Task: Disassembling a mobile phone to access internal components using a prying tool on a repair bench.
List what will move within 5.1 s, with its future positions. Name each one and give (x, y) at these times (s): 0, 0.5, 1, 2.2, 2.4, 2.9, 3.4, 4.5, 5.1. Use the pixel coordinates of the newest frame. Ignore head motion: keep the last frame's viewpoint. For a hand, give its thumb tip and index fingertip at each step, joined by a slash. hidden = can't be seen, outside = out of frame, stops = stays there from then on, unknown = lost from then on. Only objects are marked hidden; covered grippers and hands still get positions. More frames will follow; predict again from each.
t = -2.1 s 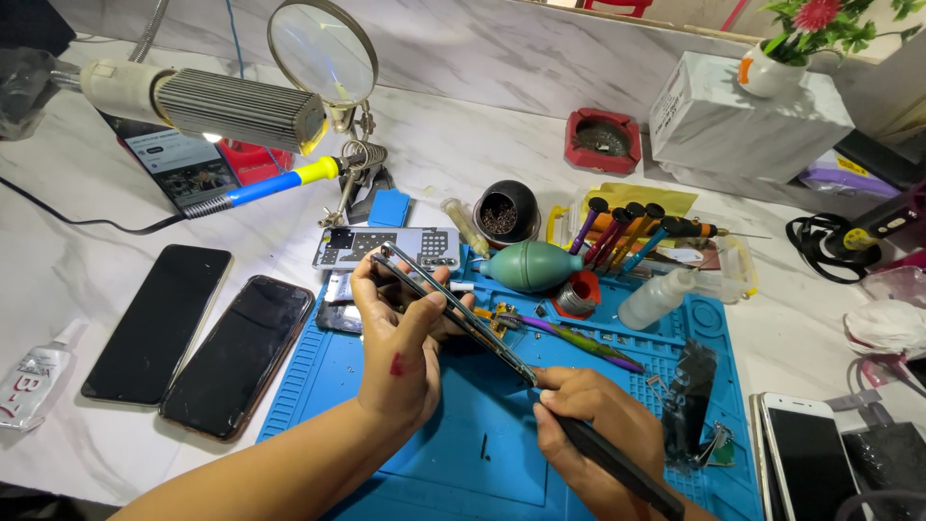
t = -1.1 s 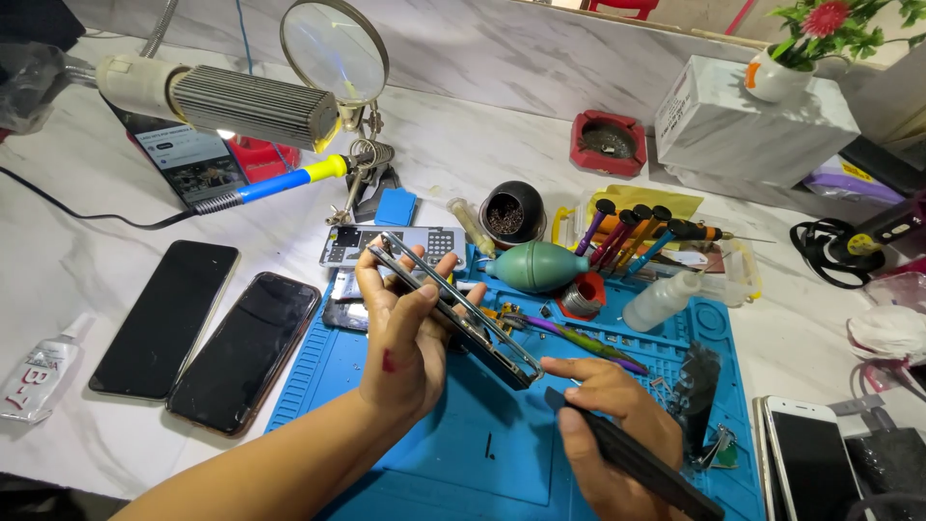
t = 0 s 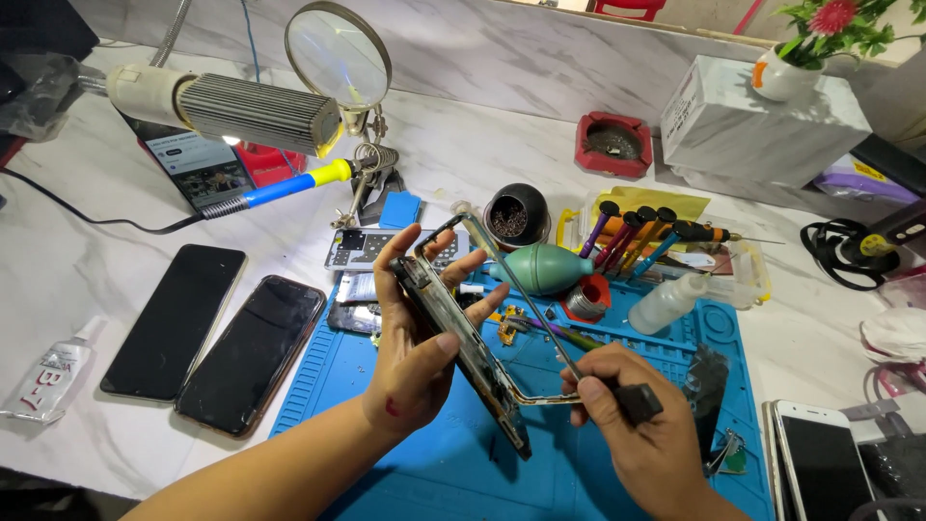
opened phone body with exposed battery: (466, 353) (437, 364) (424, 354) (415, 349) (455, 398) (561, 396) (658, 411) (680, 418) (697, 417)
thin metallic phone frame: (503, 311) (524, 296) (591, 263) (467, 405) stops
black prying tool: (631, 401) (660, 372) (725, 322) (592, 361) (589, 382) (646, 386) (740, 427) (762, 454) (778, 457)
lavender phone back cover: (391, 249) (391, 249) (391, 249) (391, 249) (391, 249) (391, 249) (415, 251) (408, 499) (404, 502)
left hand: (452, 338)/(418, 234) (398, 289)/(435, 220) (385, 282)/(426, 211) (357, 274)/(398, 217) (414, 325)/(451, 275) (458, 298)/(497, 266) (345, 274)/(353, 272) outside (356, 414)/(352, 456)
right hand: (588, 384)/(569, 381) (609, 362)/(587, 360) (680, 305)/(671, 302) (571, 363)/(567, 333) (559, 391)/(531, 384) (611, 406)/(590, 383) (710, 427)/(704, 411) (716, 450)/(720, 434) (726, 447)/(733, 434)

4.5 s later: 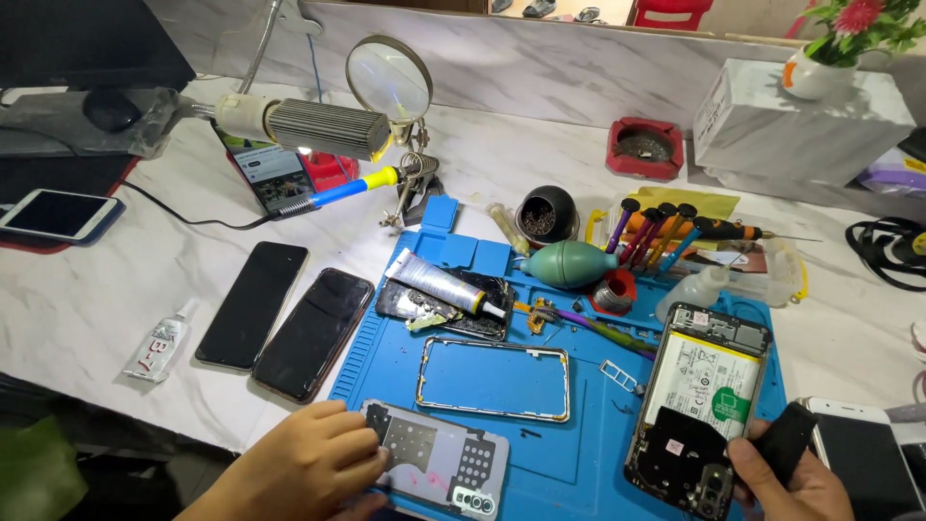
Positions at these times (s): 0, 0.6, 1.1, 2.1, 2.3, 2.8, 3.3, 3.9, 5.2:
opened phone body with exposed battery: (699, 410) (715, 408) (710, 412) (714, 414) (713, 415) (709, 416) (697, 418) (711, 418) (719, 422)
thin metallic phone frame: (493, 379) (481, 380) (426, 463) stops
black prying tool: (781, 446) (796, 447) (792, 444) (801, 450) (802, 451) (795, 448) (777, 446) (796, 454) (806, 460)
left hand: (393, 495)/(374, 473) (389, 380)/(385, 414) (361, 421)/(357, 421) (382, 341)/(392, 342) (378, 349)/(393, 347) (384, 360)/(387, 366) (380, 349)/(391, 356) (406, 452)/(398, 453) (364, 352)/(382, 361)
right hand: (734, 439)/(741, 427) (743, 436)/(752, 425) (742, 445)/(756, 423) (744, 450)/(758, 428) (742, 452)/(758, 435) (738, 450)/(755, 433) (735, 444)/(740, 429) (740, 459)/(758, 435) (747, 454)/(762, 437)

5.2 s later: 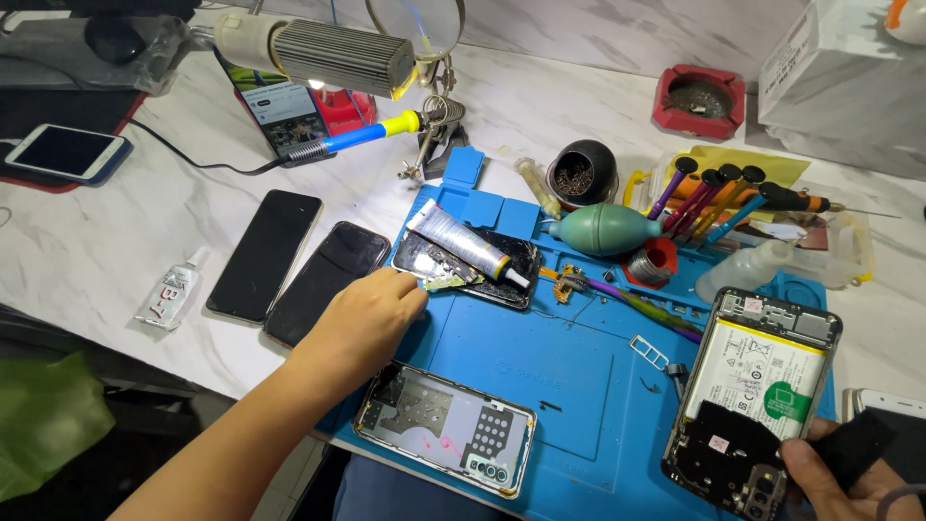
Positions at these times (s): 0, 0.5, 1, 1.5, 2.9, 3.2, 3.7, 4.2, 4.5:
opened phone body with exposed battery: (752, 402) (759, 400) (735, 406) (655, 429) (606, 340) stops
thin metallic phone frame: (446, 428) (446, 428) (450, 412) (455, 349) (482, 311) (474, 318) (479, 330) (488, 339) (501, 358)
black prying tool: (851, 452) (857, 450) (829, 448) (738, 457) (741, 410) (714, 377) (741, 393) stops
lavender phone back cover: (446, 428) (446, 428) (450, 412) (457, 356) (465, 350) stops
left hand: (380, 309)/(399, 320) (414, 386)/(425, 389) (404, 445)/(451, 367) (425, 382)/(449, 315) (458, 363)/(443, 290) (454, 365)/(440, 295) (458, 377)/(443, 306) (464, 381)/(452, 311) (478, 402)/(465, 343)
right hand: (781, 438)/(798, 421) (784, 442)/(810, 426) (769, 442)/(785, 420) (712, 460)/(713, 415) (722, 429)/(755, 385) (735, 411)/(731, 360) (558, 417)/(559, 405) (581, 386)/(570, 370) (569, 391)/(560, 373)

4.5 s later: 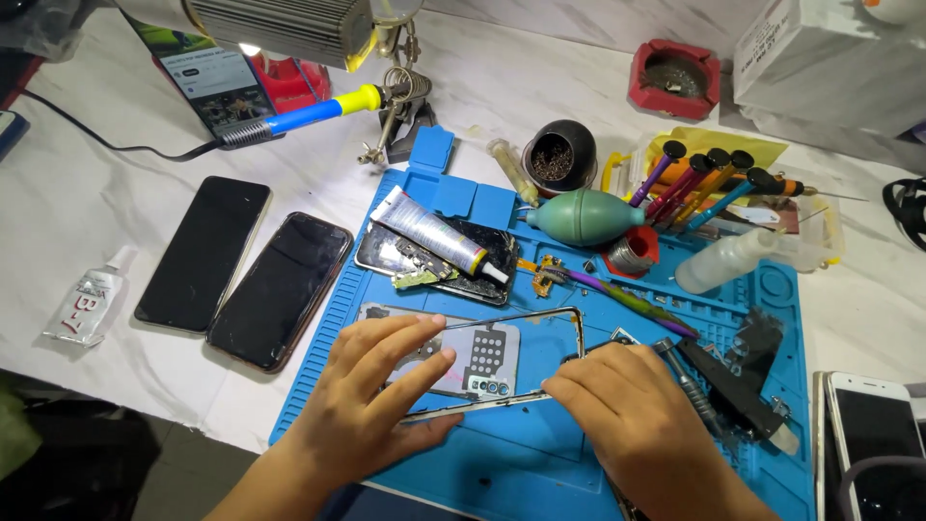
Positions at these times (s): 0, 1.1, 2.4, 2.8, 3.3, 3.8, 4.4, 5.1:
left hand: (462, 419)/(447, 357) (468, 422)/(458, 373) (462, 415)/(451, 375) (462, 415)/(451, 375) (460, 416)/(449, 375) (459, 415)/(436, 359) (460, 420)/(448, 376) (462, 421)/(450, 377)
right hand: (560, 402)/(550, 383) (546, 422)/(542, 411) (558, 405)/(551, 387) (564, 404)/(549, 390) (544, 408)/(529, 386) (540, 419)/(524, 388) (537, 416)/(522, 391) (535, 417)/(517, 396)

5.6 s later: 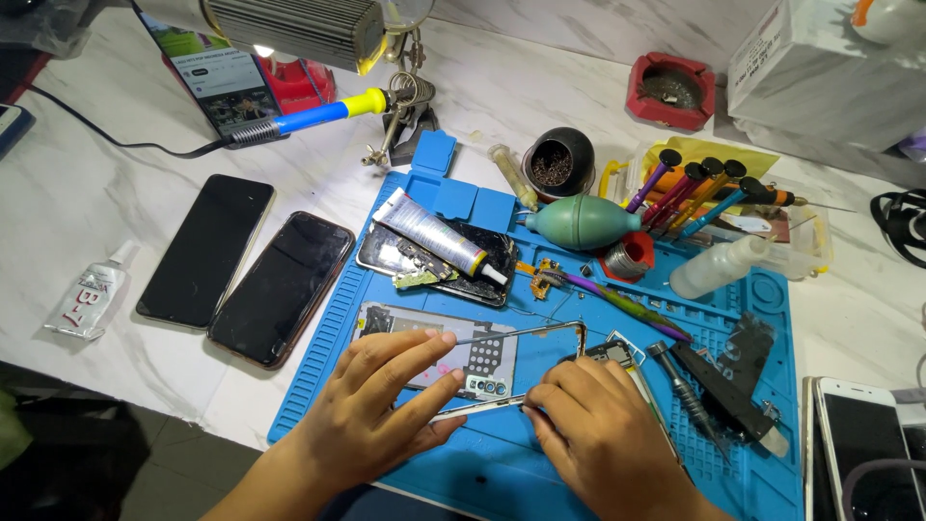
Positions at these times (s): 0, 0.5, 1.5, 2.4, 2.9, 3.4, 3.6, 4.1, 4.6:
thin metallic phone frame: (486, 373) (474, 355) (478, 356) (485, 370) stops
left hand: (467, 420)/(458, 380) (460, 403)/(446, 360) (459, 405)/(445, 362) (464, 416)/(454, 376) stops
right hand: (529, 414)/(528, 401) (508, 439)/(505, 423) (504, 428)/(512, 428) (537, 416)/(535, 406) (540, 409)/(534, 397) (538, 400)/(541, 389) (540, 398)/(542, 390) (533, 404)/(534, 393) (529, 414)/(529, 401)

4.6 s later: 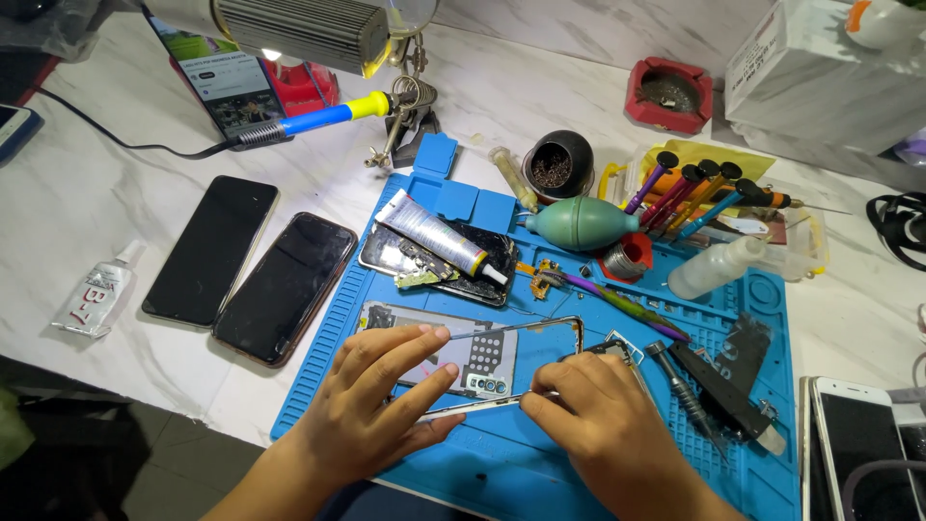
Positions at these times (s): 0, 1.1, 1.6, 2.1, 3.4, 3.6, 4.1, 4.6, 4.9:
thin metallic phone frame: (486, 370) (499, 345) (503, 343) (503, 350) (503, 345) (510, 343) (506, 354) stops
left hand: (463, 417)/(449, 375) (464, 398)/(451, 316) (477, 405)/(457, 326) (482, 398)/(461, 355) (276, 176)/(289, 143) (269, 107)/(288, 81) (335, 163)/(345, 143) (345, 121)/(324, 85) (331, 143)/(317, 94)
right hand: (529, 412)/(529, 399) (607, 358)/(588, 344) (588, 379)/(568, 380) (580, 388)/(554, 381) (600, 355)/(598, 300) (605, 352)/(602, 298) (603, 360)/(596, 303) stops

